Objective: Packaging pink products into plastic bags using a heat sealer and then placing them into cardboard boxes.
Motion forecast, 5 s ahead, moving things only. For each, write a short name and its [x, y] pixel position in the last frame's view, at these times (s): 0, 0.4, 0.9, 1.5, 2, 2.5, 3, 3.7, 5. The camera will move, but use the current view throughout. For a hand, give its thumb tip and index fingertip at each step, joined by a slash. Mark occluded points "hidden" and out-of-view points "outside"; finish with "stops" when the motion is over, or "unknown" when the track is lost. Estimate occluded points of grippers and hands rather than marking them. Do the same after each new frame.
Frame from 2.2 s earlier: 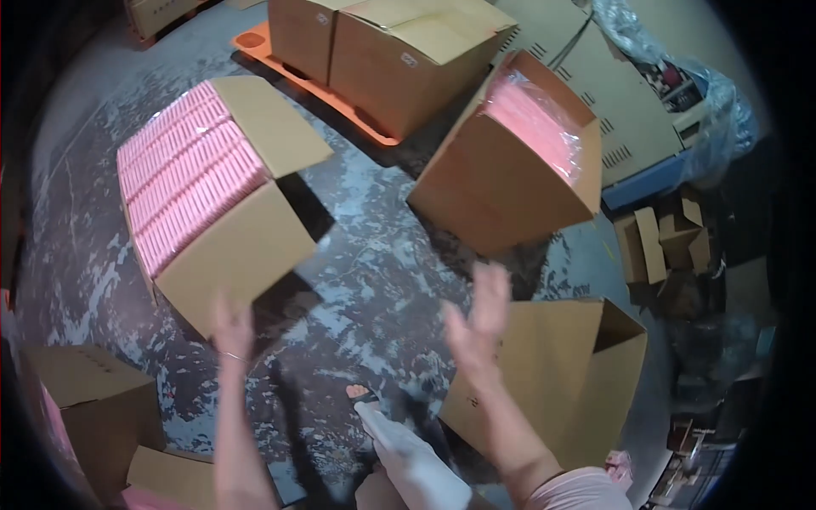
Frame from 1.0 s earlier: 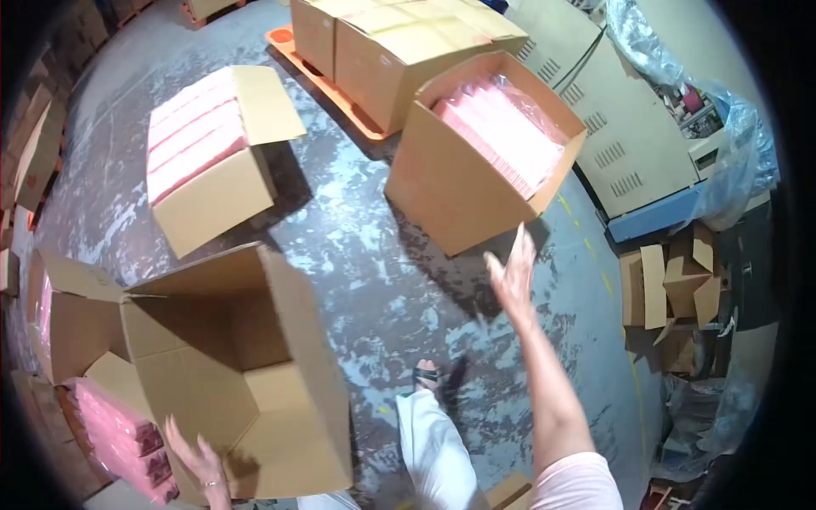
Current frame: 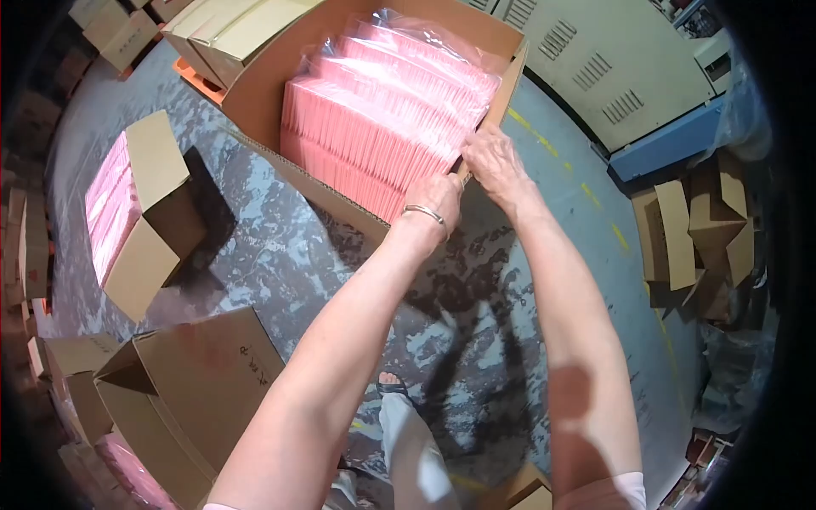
plain open cardboard box: [189, 402] [189, 402] [189, 402] [189, 402] [189, 402] [221, 456] [194, 450] stops
cardboard box of bagged pink products: [376, 115] [436, 181] [444, 352] [436, 354] [418, 440] [431, 413] [394, 412] stops
plastic bag of pink products: [433, 54] [511, 195] [441, 467] [416, 460] outside [407, 506] [407, 506] [401, 494] hidden
plastic bag of pink products: [414, 76] [461, 194] [439, 432] [416, 431] [397, 506] [402, 490] [402, 490] [402, 490] hidden
plastic bag of pink products: [393, 102] [412, 198] [436, 400] [413, 408] [385, 497] [395, 480] [395, 480] [395, 480] hidden
plastic bag of pink products: [363, 143] [356, 207] [429, 349] [415, 370] [380, 476] [387, 458] [387, 458] [387, 458] hidden
left hand: [446, 200]/[444, 195] [359, 336]/[368, 329] [381, 419]/[382, 388] [373, 489]/[374, 487] outside outside [367, 491]/[380, 474] [350, 478]/[368, 464] unknown
right hand: [477, 165]/[471, 157] [401, 343]/[403, 342] [489, 481]/[493, 457] [461, 485]/[453, 475] outside [469, 506]/[471, 497] [463, 465]/[464, 463] [461, 489]/[455, 481] unknown

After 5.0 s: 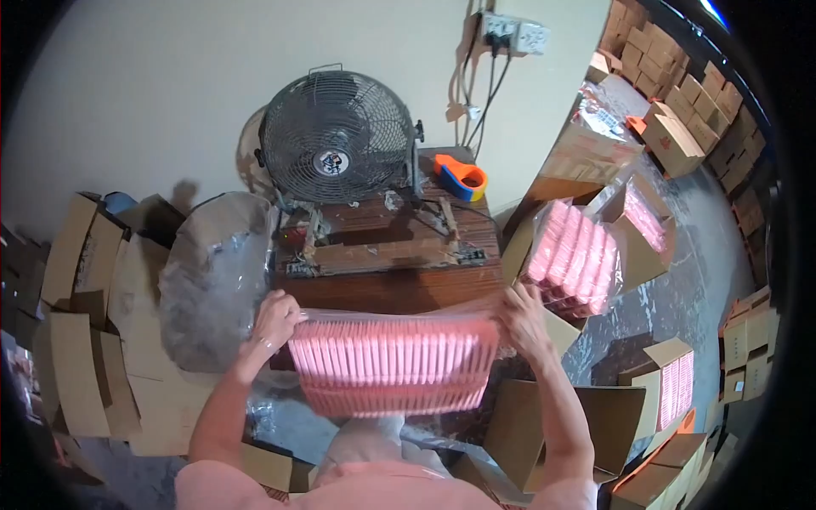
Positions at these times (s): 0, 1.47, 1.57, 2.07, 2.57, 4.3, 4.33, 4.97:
plastic bag of pink products: [393, 362] [376, 359] [374, 361] [440, 346] [394, 335] [562, 420] stops
plastic bag of pink products: hidden hidden hidden hidden hidden outside outside [526, 504]
clear plastic strip: hidden [343, 261] [361, 239] [362, 266] hidden hidden hidden hidden
left hand: [305, 321]/[294, 320] [280, 305]/[272, 303] [289, 317]/[280, 311] [335, 306]/[328, 291] [285, 308]/[276, 301] [521, 505]/[519, 503] [520, 508]/[517, 506] [441, 495]/[449, 493]
right hand: [500, 327]/[500, 318] [390, 258]/[384, 252] [381, 235]/[378, 228] [342, 298]/[335, 286] [488, 315]/[497, 302] outside outside outside

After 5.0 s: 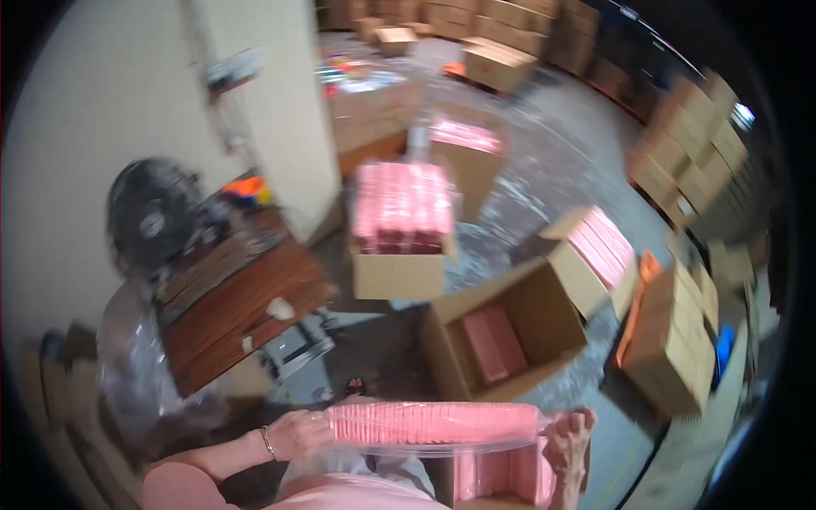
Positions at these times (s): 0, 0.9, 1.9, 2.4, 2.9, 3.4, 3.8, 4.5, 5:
plastic bag of pink products: [433, 426] [271, 373] [264, 366] [282, 325] [278, 337] [426, 372] [522, 341] [468, 355] [468, 355]
clear plastic strip: hidden hidden [198, 264] [186, 276] hidden hidden hidden hidden hidden
left hand: [326, 444]/[328, 437] [180, 330]/[178, 335] [179, 358]/[175, 359] [194, 332]/[193, 323] [174, 360]/[167, 351] [366, 323]/[368, 314] [481, 290]/[475, 294] [526, 447]/[540, 449] [522, 425]/[527, 428]
right hand: [551, 435]/[552, 434] [282, 259]/[284, 253] [208, 247]/[206, 244] [173, 313]/[170, 311] [297, 279]/[304, 276] [473, 399]/[523, 375] [555, 330]/[584, 316] [524, 496]/[548, 490] outside

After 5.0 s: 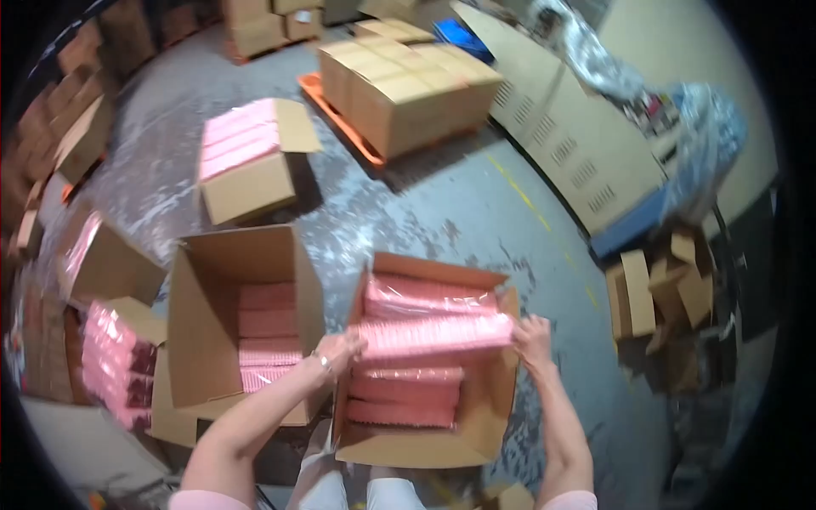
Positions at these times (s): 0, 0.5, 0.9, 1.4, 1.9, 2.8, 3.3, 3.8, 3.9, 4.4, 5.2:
plastic bag of pink products: [433, 337] [277, 501] outside outside outside outside outside outside outside [294, 420] [264, 307]
left hand: [351, 357]/[359, 352] outside unknown
right hand: [518, 336]/[515, 332] [325, 440]/[317, 447] outside outside/[144, 506] unknown

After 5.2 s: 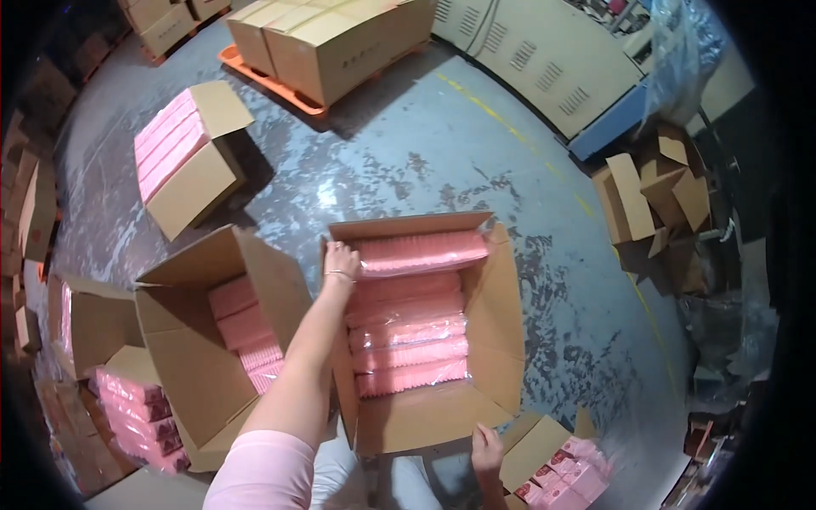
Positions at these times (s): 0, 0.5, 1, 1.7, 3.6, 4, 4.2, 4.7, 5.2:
plain open cardboard box: [223, 338] [223, 338] [223, 338] [223, 338] [223, 338] [223, 338] [223, 338] [223, 338] [259, 334]
plastic bag of pink products: [418, 252] [440, 397] outside outside hidden outside outside [211, 403] [266, 368]
left hand: [355, 269]/[355, 257] [403, 410]/[411, 401] unknown
right hand: [472, 434]/[475, 425] [496, 371]/[517, 331] [339, 465]/[340, 472] outside unknown

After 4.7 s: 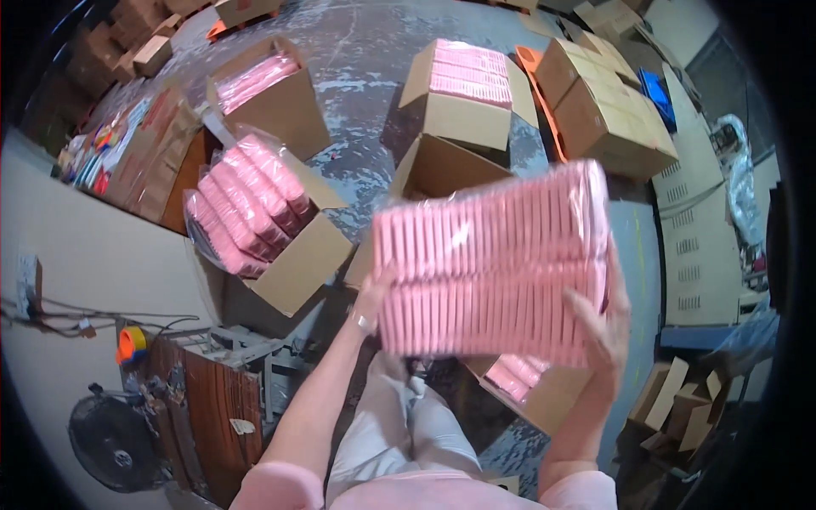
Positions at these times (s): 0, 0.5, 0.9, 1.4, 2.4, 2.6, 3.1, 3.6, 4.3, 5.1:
plain open cardboard box: [440, 185] [426, 249] [445, 183] stops
plastic bag of pink products: [491, 268] [429, 277] stops
plastic bag of pink products: [506, 370] [506, 370] [506, 370] [481, 360] [526, 382] [544, 401] [572, 462] [583, 464] outside outside
left hand: [387, 272]/[389, 267] [403, 285]/[400, 275] [475, 388]/[475, 386] [431, 345]/[435, 337] [512, 336]/[517, 336] [524, 337]/[530, 337] [464, 406]/[473, 409] [443, 426]/[445, 423] outside outside
right hand: [557, 295]/[592, 238] [474, 342]/[479, 333] [498, 402]/[501, 390] [493, 383]/[496, 379] [513, 396]/[511, 395] [532, 405]/[532, 399] [568, 458]/[570, 459] [576, 451]/[578, 452] [591, 435]/[596, 434] [563, 464]/[566, 462]

